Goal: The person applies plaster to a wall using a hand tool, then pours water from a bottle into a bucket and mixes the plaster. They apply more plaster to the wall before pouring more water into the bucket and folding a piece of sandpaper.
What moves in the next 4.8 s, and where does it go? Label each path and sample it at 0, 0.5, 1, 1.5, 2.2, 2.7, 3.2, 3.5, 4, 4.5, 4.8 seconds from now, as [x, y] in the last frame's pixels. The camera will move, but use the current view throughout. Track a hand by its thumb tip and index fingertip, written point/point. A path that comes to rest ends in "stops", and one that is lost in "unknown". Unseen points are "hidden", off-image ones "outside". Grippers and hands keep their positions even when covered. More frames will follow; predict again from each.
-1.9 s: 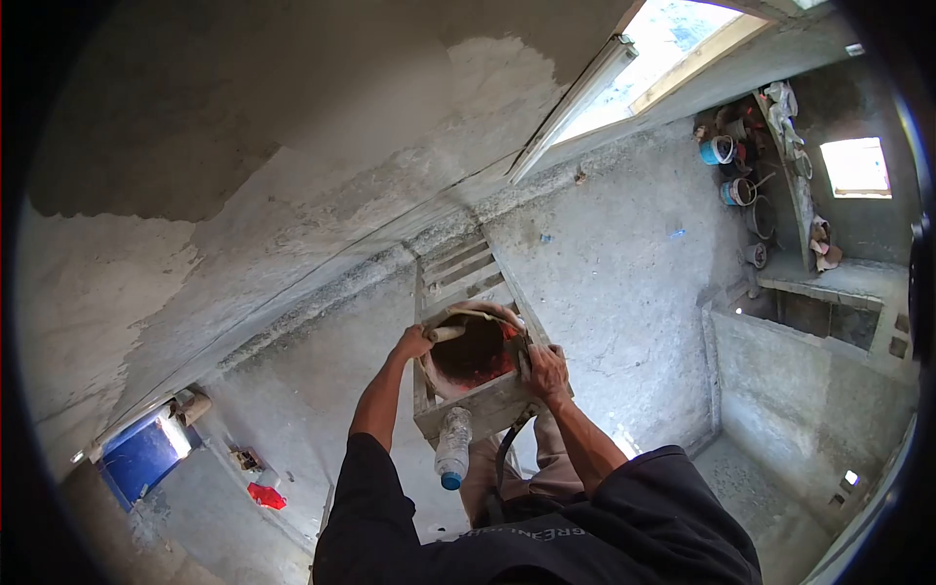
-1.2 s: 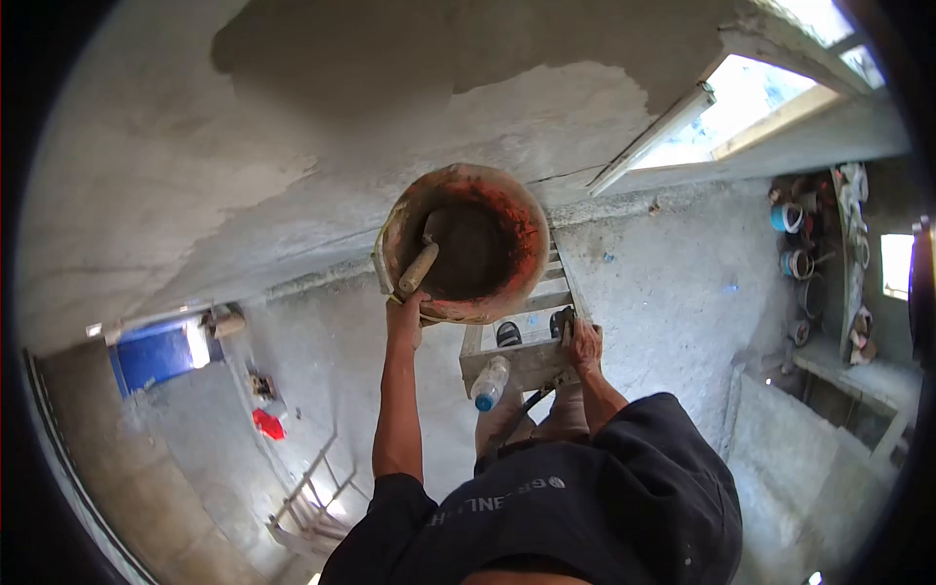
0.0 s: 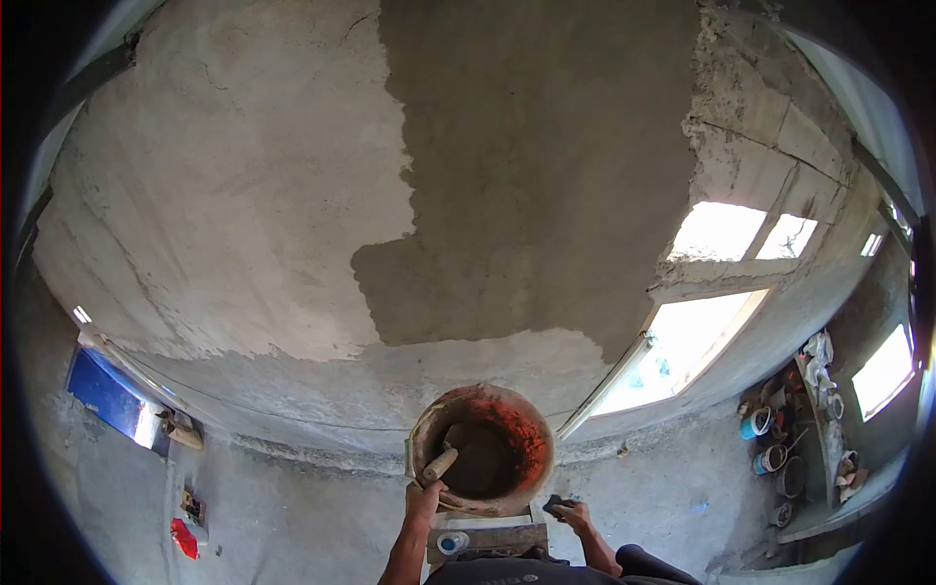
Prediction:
orange plaster bucket: [481, 449] [478, 452] [478, 474] [488, 486] [487, 486] [486, 485] [458, 480] [448, 486] [447, 487] [457, 486] [458, 488]
wooden-handled trowel: [442, 461] [438, 462] [442, 469] [453, 479] [453, 478] [449, 482] [417, 490] [409, 496] [407, 496] [417, 496] [419, 496]
dark sanding pad: [559, 506] [592, 473] [511, 478] hidden hidden [501, 482] [540, 91] outside [510, 52] [503, 75] outside
left hand: [441, 483]/[441, 480] [434, 488]/[433, 485] [431, 492]/[422, 486] [436, 503]/[432, 497] [440, 499]/[431, 491] [438, 503]/[433, 503] [415, 511]/[407, 508] [408, 518]/[399, 516] [401, 503]/[401, 514] [410, 506]/[407, 516] [411, 505]/[409, 514]
right hand: [553, 504]/[554, 503] [595, 475]/[592, 462] [520, 482]/[508, 472] [491, 508]/[488, 497] [484, 512]/[481, 506] [513, 478]/[497, 469] [535, 96]/[541, 93] [510, 18]/outside [508, 81]/[507, 45] [506, 93]/[496, 62] [501, 12]/outside

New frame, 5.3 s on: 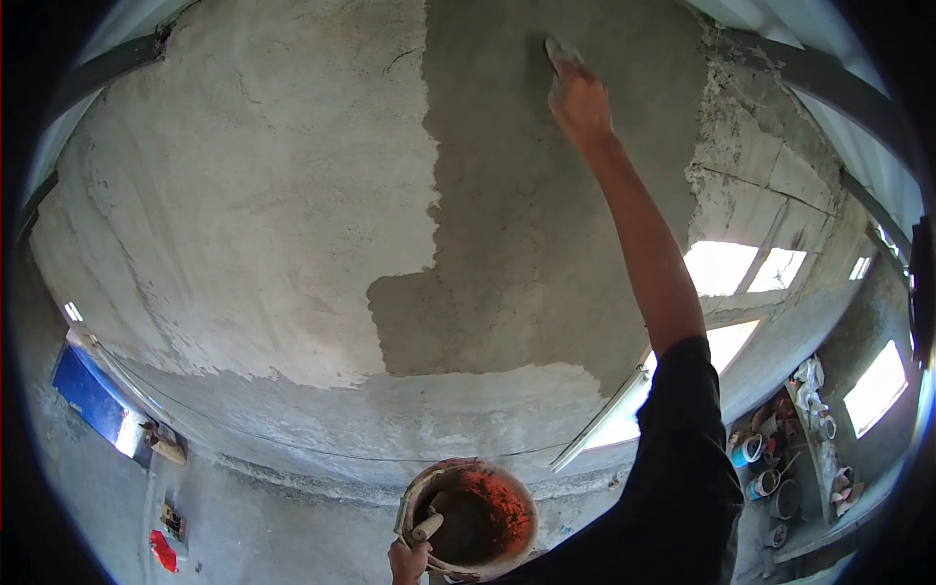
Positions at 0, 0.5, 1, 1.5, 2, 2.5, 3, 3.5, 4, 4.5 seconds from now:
dark sanding pad: [557, 53] [531, 134] [528, 111] [515, 91] [550, 40] [545, 144] [581, 74] [554, 62] [525, 114] [523, 152]
left hand: [422, 533]/[419, 545] [423, 539]/[418, 545] [425, 540]/[418, 544] [431, 551]/[420, 549] [427, 541]/[422, 546] [428, 538]/[420, 544] [434, 551]/[420, 548] stops
right hand: [558, 87]/[549, 58] [533, 161]/[530, 126] [531, 139]/[525, 108] [524, 118]/[514, 89] [548, 67]/[542, 32] [540, 163]/[543, 130] [573, 87]/[580, 69] [555, 85]/[549, 51] [531, 146]/[522, 110] [533, 180]/[520, 146]

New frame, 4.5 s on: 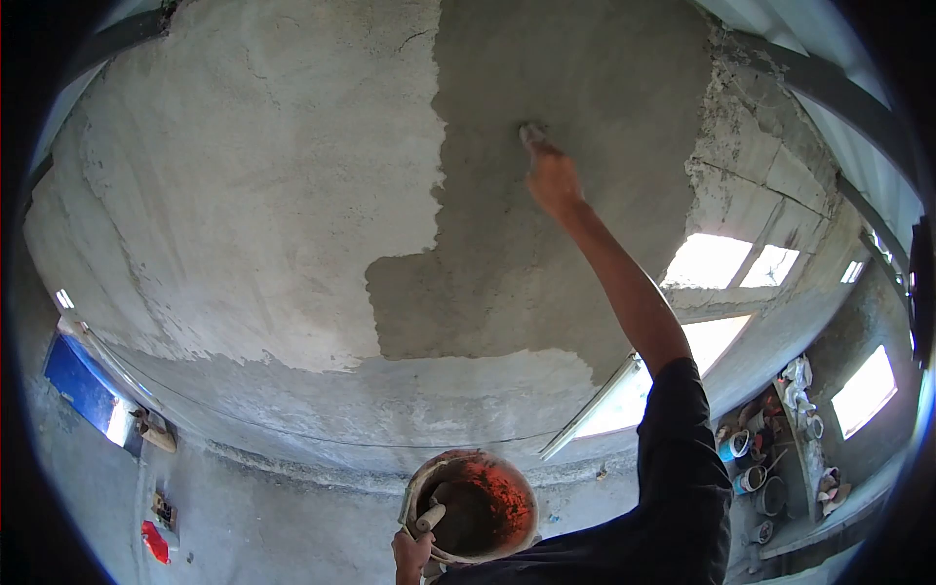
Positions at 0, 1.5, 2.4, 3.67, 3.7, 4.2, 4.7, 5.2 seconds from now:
orange plaster bucket: [469, 507] [467, 504] [522, 518] stops
wooden-handled trowel: [433, 515] [430, 515] [489, 516] [496, 506] stops
plastic water bottle with blue cap: hidden hidden [456, 554] [456, 554] [456, 554] [456, 554] [443, 543] [450, 496]
dark sanding pad: [529, 136] [542, 136] [589, 493] [592, 507] stops
left hand: [431, 536]/[419, 534] [429, 535]/[418, 534] [479, 534]/[478, 533] [477, 517]/[468, 506] [476, 517]/[467, 505] [444, 568]/[447, 539] [454, 553]/[444, 537] [455, 493]/[452, 485]
right hand: [539, 163]/[527, 130] [545, 158]/[535, 125] [586, 497]/[578, 490] [582, 505]/[579, 503] stops

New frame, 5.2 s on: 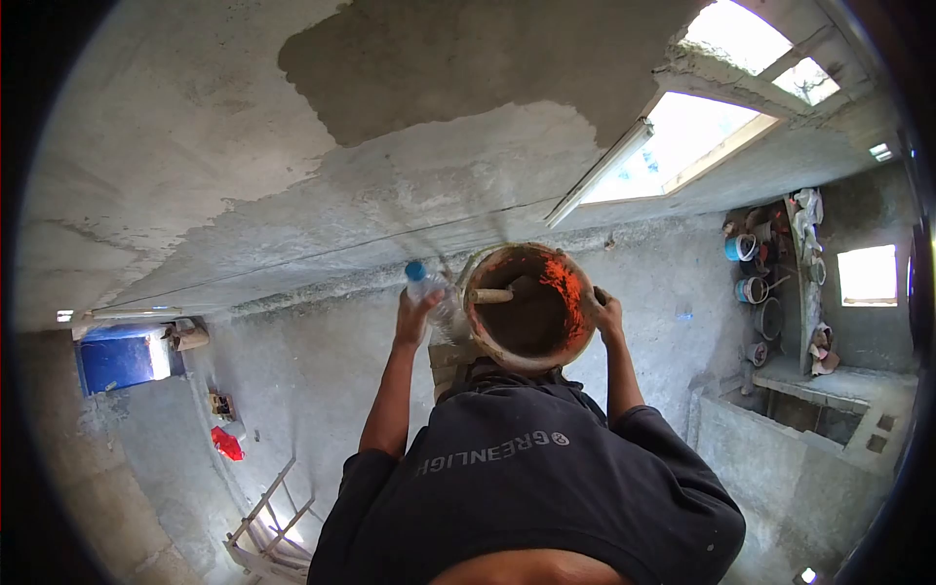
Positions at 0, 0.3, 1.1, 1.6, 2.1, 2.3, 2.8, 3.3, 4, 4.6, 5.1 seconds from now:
orange plaster bucket: [529, 306] [531, 308] [517, 305] [484, 266] [455, 303] [445, 315] [427, 305] [437, 314] [411, 326] [437, 324] [460, 308]
wooden-handled trowel: [494, 295] [492, 293] [481, 285] [468, 230] [464, 246] [444, 260] [421, 260] [408, 268] [392, 277] [421, 283] [451, 274]
plastic water bottle with blue cap: [433, 298] [489, 285] [537, 296] [505, 302] [465, 325] [442, 332] [425, 333] [425, 329] [431, 333] [434, 344] [447, 349]
dark sanding pad: [600, 298] [600, 298] [587, 306] [576, 311] [522, 319] [497, 320] [474, 314] [499, 300] [534, 279] [519, 304] [531, 307]
left hand: [439, 293]/[437, 281] [479, 259]/[491, 256] [542, 290]/[533, 274] [510, 297]/[505, 285] [480, 308]/[478, 288] [456, 318]/[442, 268] [436, 329]/[410, 271] [440, 319]/[421, 279] [430, 314]/[426, 286] [436, 329]/[424, 295] [436, 334]/[429, 301]
right hand: [588, 293]/[588, 288] [588, 294]/[587, 290] [576, 303]/[577, 300] [572, 306]/[572, 302] [518, 311]/[499, 287] [486, 317]/[471, 300] [459, 313]/[453, 300] [471, 295]/[468, 282] [527, 272]/[523, 272] [509, 293]/[513, 286] [518, 313]/[522, 300]

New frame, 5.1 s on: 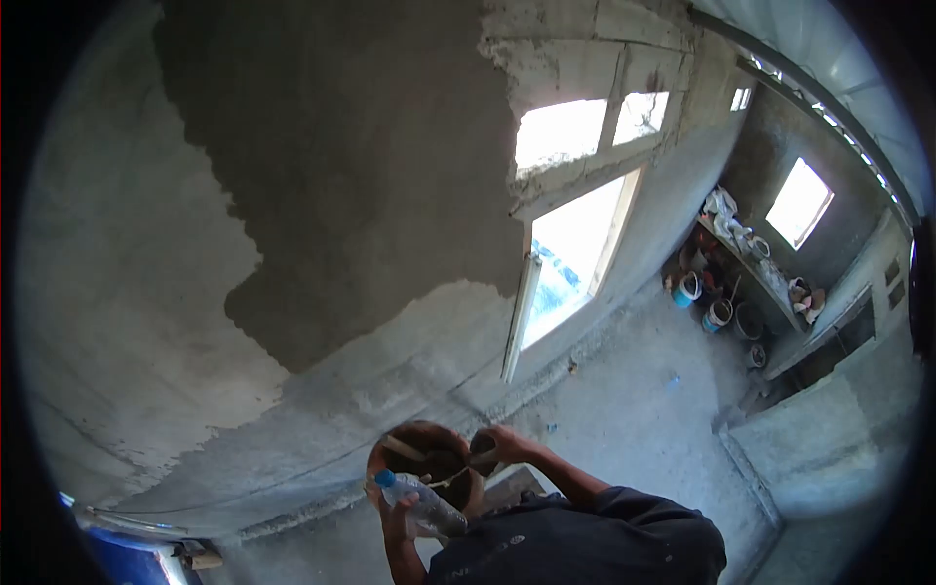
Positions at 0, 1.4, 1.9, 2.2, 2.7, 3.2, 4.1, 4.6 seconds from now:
orange plaster bucket: [424, 472] [402, 483] [393, 483] [389, 482] [372, 478] [378, 476] [370, 467] [381, 459]
wooden-handled trowel: [407, 449] [381, 463] [374, 458] [381, 455] [355, 454] [369, 449] [353, 449] [376, 432]
plastic water bottle with blue cap: [423, 505] [413, 504] [404, 497] [405, 501] [388, 501] [353, 506] [343, 481] [378, 503]
dark sanding pad: [484, 452] [489, 444] [487, 442] [481, 444] [482, 441] [487, 438] [490, 436] [462, 431]
left hand: [411, 497]/[399, 475] [409, 498]/[399, 480] [394, 486]/[373, 474] [376, 486]/[341, 469] [336, 485]/[333, 457] [305, 465]/[326, 457] [297, 449]/[324, 451] [378, 462]/[368, 435]
right hand: [474, 461]/[475, 450] [482, 445]/[484, 438] [480, 441]/[476, 436] [473, 444]/[471, 437] [474, 438]/[472, 433] [479, 436]/[476, 429] [484, 433]/[482, 429] [462, 423]/[454, 420]

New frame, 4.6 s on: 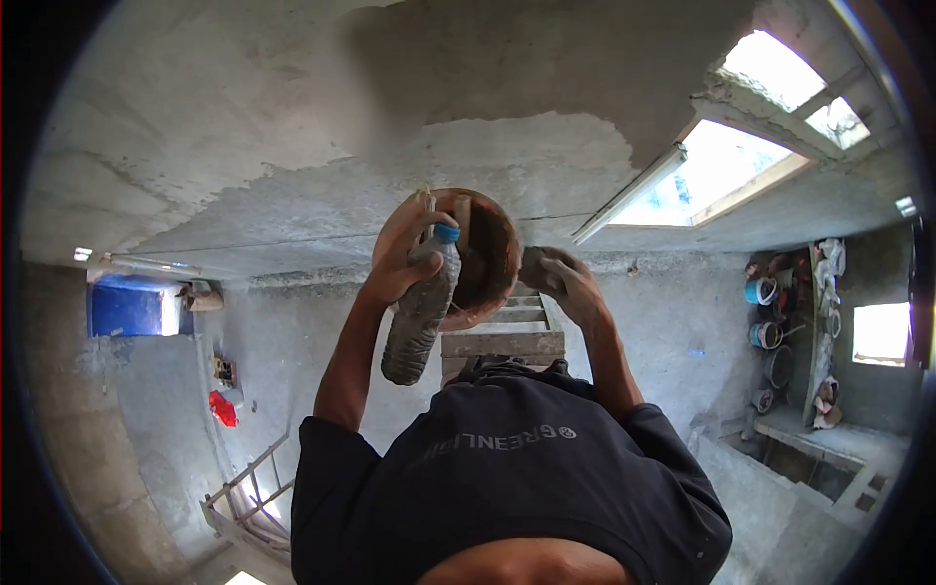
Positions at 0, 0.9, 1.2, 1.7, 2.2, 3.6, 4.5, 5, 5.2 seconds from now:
orange plaster bucket: [452, 257] [501, 282] [496, 295] [495, 279] [506, 268] [365, 316] hidden hidden hidden
wooden-handled trowel: [462, 224] hidden hidden hidden [539, 246] [342, 287] hidden hidden hidden
plastic water bottle with blue cap: [421, 307] [452, 312] [450, 312] [445, 315] [447, 322] [356, 356] hidden hidden hidden
dark sanding pad: [543, 269] [541, 267] [535, 267] [528, 273] [638, 246] [586, 140] outside outside hidden
left hand: [447, 260]/[450, 223] [502, 307]/[520, 237] [513, 299]/[519, 266] [495, 308]/[501, 260] [459, 338]/[470, 260] [344, 369]/[322, 318] unknown
right hand: [548, 261]/[539, 253] [540, 262]/[533, 253] [535, 262]/[527, 256] [537, 261]/[524, 261] [645, 246]/[634, 233] [578, 136]/[574, 125] unknown

